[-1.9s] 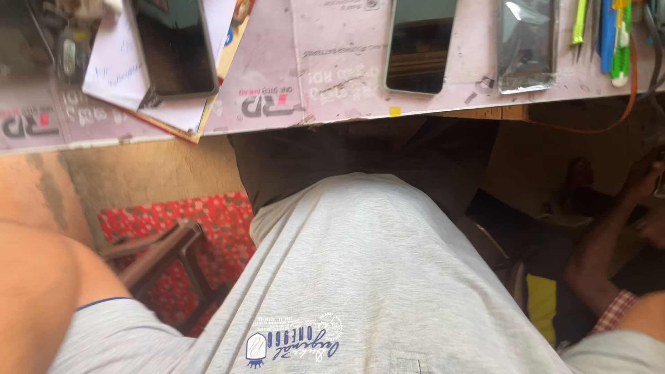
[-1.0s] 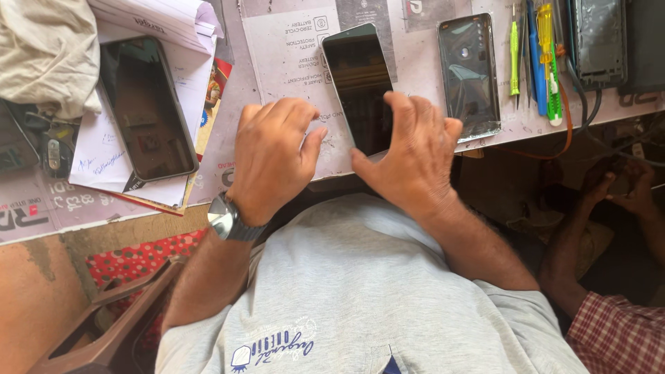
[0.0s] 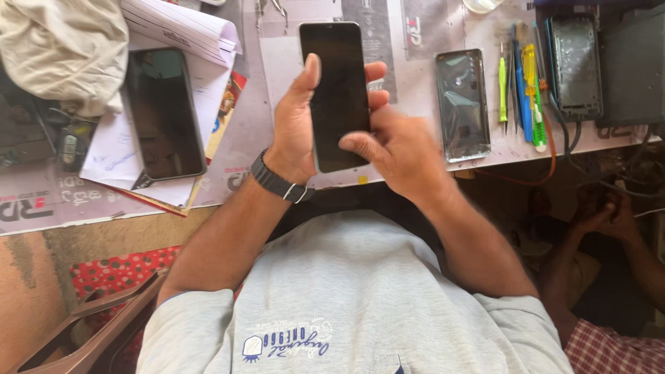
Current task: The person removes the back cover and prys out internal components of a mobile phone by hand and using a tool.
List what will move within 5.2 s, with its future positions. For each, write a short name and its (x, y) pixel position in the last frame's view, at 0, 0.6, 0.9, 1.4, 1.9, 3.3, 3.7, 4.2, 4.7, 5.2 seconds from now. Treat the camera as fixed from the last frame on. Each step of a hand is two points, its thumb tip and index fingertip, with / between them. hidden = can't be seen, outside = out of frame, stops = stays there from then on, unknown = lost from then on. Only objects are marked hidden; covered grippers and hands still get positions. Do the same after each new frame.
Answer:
smartphone with pale green back: (336, 96) (343, 119) (334, 134) (309, 73) (341, 85) (352, 78) stops
white pin tool with orange cord: (543, 93) (543, 93) (543, 93) (543, 93) (543, 93) (581, 148) (567, 82) stops
green utility knife: (537, 119) (537, 119) (537, 119) (537, 119) (537, 119) (537, 119) (544, 103) (552, 94) (549, 87) (539, 70)
yellow-handled screwdriver: (530, 69) (530, 69) (530, 69) (530, 69) (530, 69) (530, 69) (530, 69) (530, 69) (526, 69) (521, 58)
blue pry tool: (524, 102) (524, 102) (524, 102) (524, 102) (524, 102) (524, 102) (524, 102) (543, 95) (570, 100) (570, 100)
left hand: (305, 63)/(355, 65) (303, 47)/(364, 41) (280, 41)/(348, 24) (266, 43)/(319, 30) (338, 75)/(336, 46) (346, 83)/(337, 50) (395, 93)/(389, 56) (514, 109)/(529, 85) (514, 85)/(529, 69) (471, 78)/(482, 47)
right hand: (348, 132)/(364, 115) (286, 63)/outside (247, 92)/outside (322, 154)/(339, 98) (367, 147)/(374, 121) (558, 164)/(563, 167) (533, 117)/(550, 112) (524, 123)/(540, 116) (540, 107)/(553, 95) (529, 94)/(542, 81)

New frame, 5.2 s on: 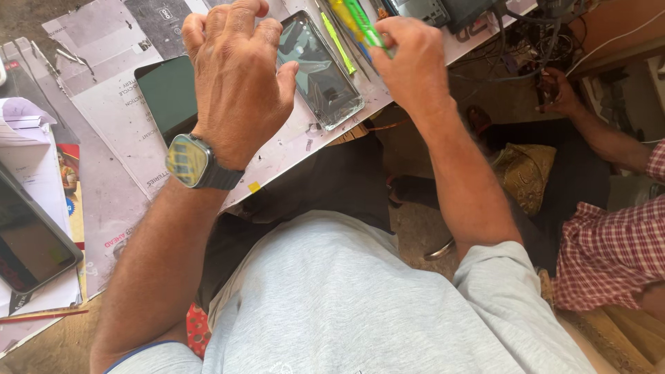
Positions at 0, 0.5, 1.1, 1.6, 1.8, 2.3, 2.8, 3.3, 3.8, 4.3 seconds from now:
white pin tool with orange cord: (382, 12) (380, 22) (376, 24) (384, 12) (412, 1) (371, 153) (339, 168) (334, 166) (302, 179) (298, 163)
green utility knife: (363, 21) (371, 60) (355, 55) stops
yellow-handled screwdriver: (344, 16) (308, 12) (325, 32) stops
blue pry tool: (359, 44) (377, 76) (386, 87) stops
left hand: (293, 67)/(279, 34) (353, 65)/(363, 45) (350, 63)/(353, 51) (360, 88)/(361, 82) (388, 84)/(381, 49) (359, 122)/(370, 84) (330, 153)/(315, 137) (312, 178)/(299, 157) (292, 173)/(296, 170) (287, 164)/(290, 158)
right hand: (374, 45)/(376, 27) (408, 47)/(418, 48) (406, 31)/(409, 36) (417, 10)/(419, 22) (452, 7)/(452, 28) (420, 181)/(407, 165) (347, 176)/(347, 154) (349, 166)/(342, 141) (312, 174)/(307, 154) (305, 169)/(301, 145)

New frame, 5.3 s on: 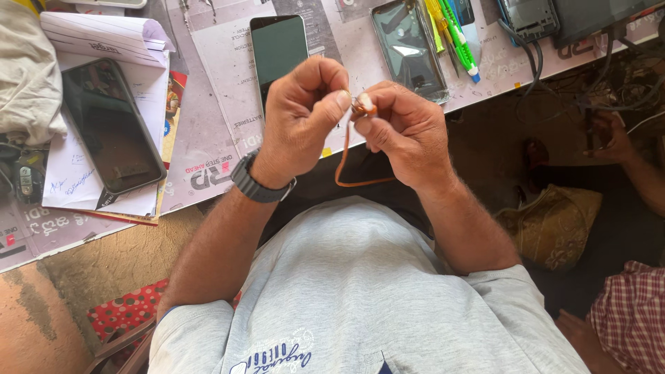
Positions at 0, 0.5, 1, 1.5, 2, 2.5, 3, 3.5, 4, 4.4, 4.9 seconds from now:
smartphone with pale green back: (279, 57) (278, 68) (281, 66) (257, 60) (278, 68) (292, 78) stops
white pin tool with orange cord: (363, 106) (361, 75) (359, 83) (364, 81) (346, 51) (325, 43) (332, 37) (331, 37) (332, 35) (330, 34) (314, 39)
left hand: (342, 98)/(344, 97) (288, 67)/(232, 34) (297, 67)/(268, 32) (239, 49)/(277, 40) (301, 80)/outside (325, 105)/outside (321, 95)/outside (319, 92)/outside (322, 91)/outside stops
right hand: (361, 122)/(359, 107) (352, 89)/(354, 77) (349, 90)/(363, 78) (362, 90)/(363, 76) (337, 58)/(341, 44) (312, 50)/(321, 41) (318, 43)/(328, 36) (319, 42)/(328, 38) (320, 40)/(329, 37) (319, 40)/(328, 36) (313, 40)/(318, 33)

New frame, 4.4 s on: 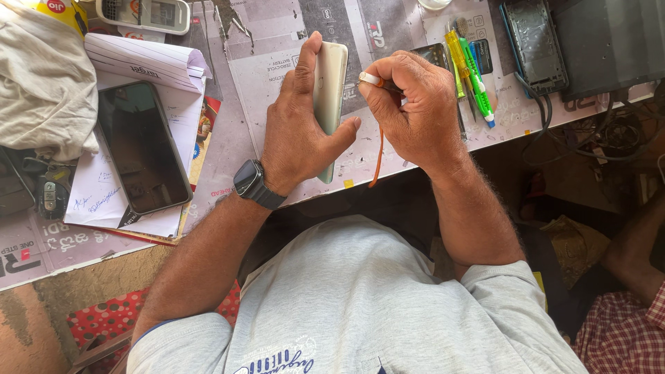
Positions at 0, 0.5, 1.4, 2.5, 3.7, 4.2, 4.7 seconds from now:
smartphone with pale green back: (330, 109) (330, 109) (344, 88) (344, 88) (331, 83) (352, 95) (350, 98)
white pin tool with orange cord: (371, 79) (357, 82) (362, 61) (354, 54) (492, 64) stops
left hand: (352, 124)/(306, 34) (353, 122)/(304, 35) (365, 95)/(318, 15) (365, 90)/(319, 22) (312, 73)/(354, 41) (301, 43)/(317, 40) (308, 50)/(296, 25)
right hand: (361, 84)/(371, 81) (357, 84)/(363, 79) (353, 62)/(358, 53) (349, 50)/(351, 46) (359, 113)/(363, 65) (359, 107)/(357, 77) (353, 110)/(356, 79)

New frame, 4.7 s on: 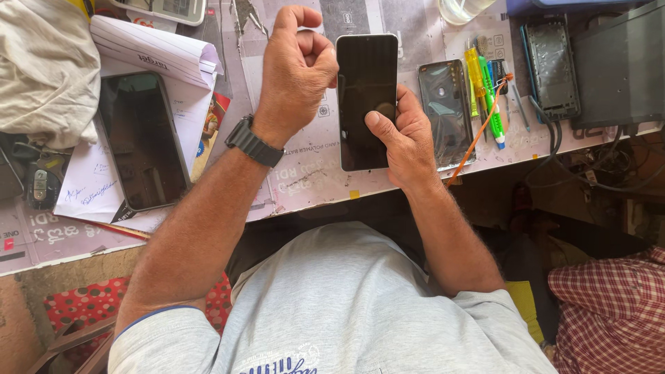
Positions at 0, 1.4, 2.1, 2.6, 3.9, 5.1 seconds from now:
smartphone with pale green back: (368, 102) (373, 98) (373, 99) (374, 100) (350, 134) (353, 127)
white SIM tray: hidden hidden (343, 63) (335, 56) hidden (241, 61)
left hand: (331, 49)/(322, 23) (336, 48)/(340, 63) (336, 49)/(339, 61) (321, 47)/(326, 59) (328, 107)/(329, 73) (345, 112)/(337, 76)
right hand: (371, 115)/(375, 84) (377, 109)/(382, 81) (382, 112)/(384, 83) (380, 111)/(382, 83) (383, 158)/(324, 109) (353, 159)/(341, 87)

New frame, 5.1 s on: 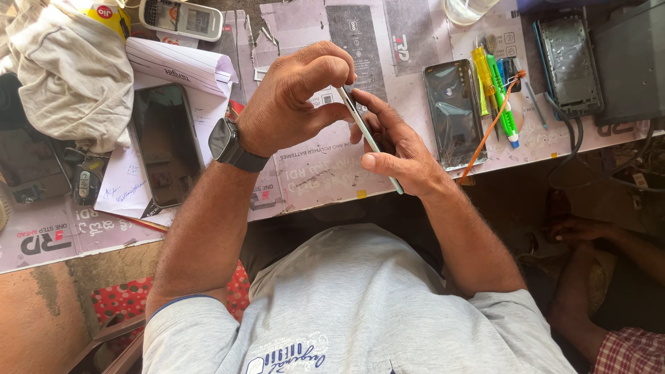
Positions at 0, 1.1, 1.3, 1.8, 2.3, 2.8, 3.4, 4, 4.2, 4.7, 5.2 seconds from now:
left hand: (358, 117)/(348, 85) (360, 109)/(343, 80) (361, 112)/(353, 82) (366, 119)/(356, 89) (362, 119)/(352, 91) (362, 119)/(348, 93) (360, 116)/(351, 93) (371, 108)/(358, 100) (369, 108)/(361, 101) (367, 111)/(370, 110) (370, 164)/(377, 127)
right hand: (366, 161)/(357, 92) (372, 154)/(359, 93) (372, 156)/(360, 92) (381, 163)/(360, 101) (379, 161)/(358, 103) (378, 161)/(358, 103) (373, 161)/(358, 104) (376, 152)/(360, 101) (378, 150)/(362, 99) (374, 147)/(367, 95) (409, 105)/(371, 85)

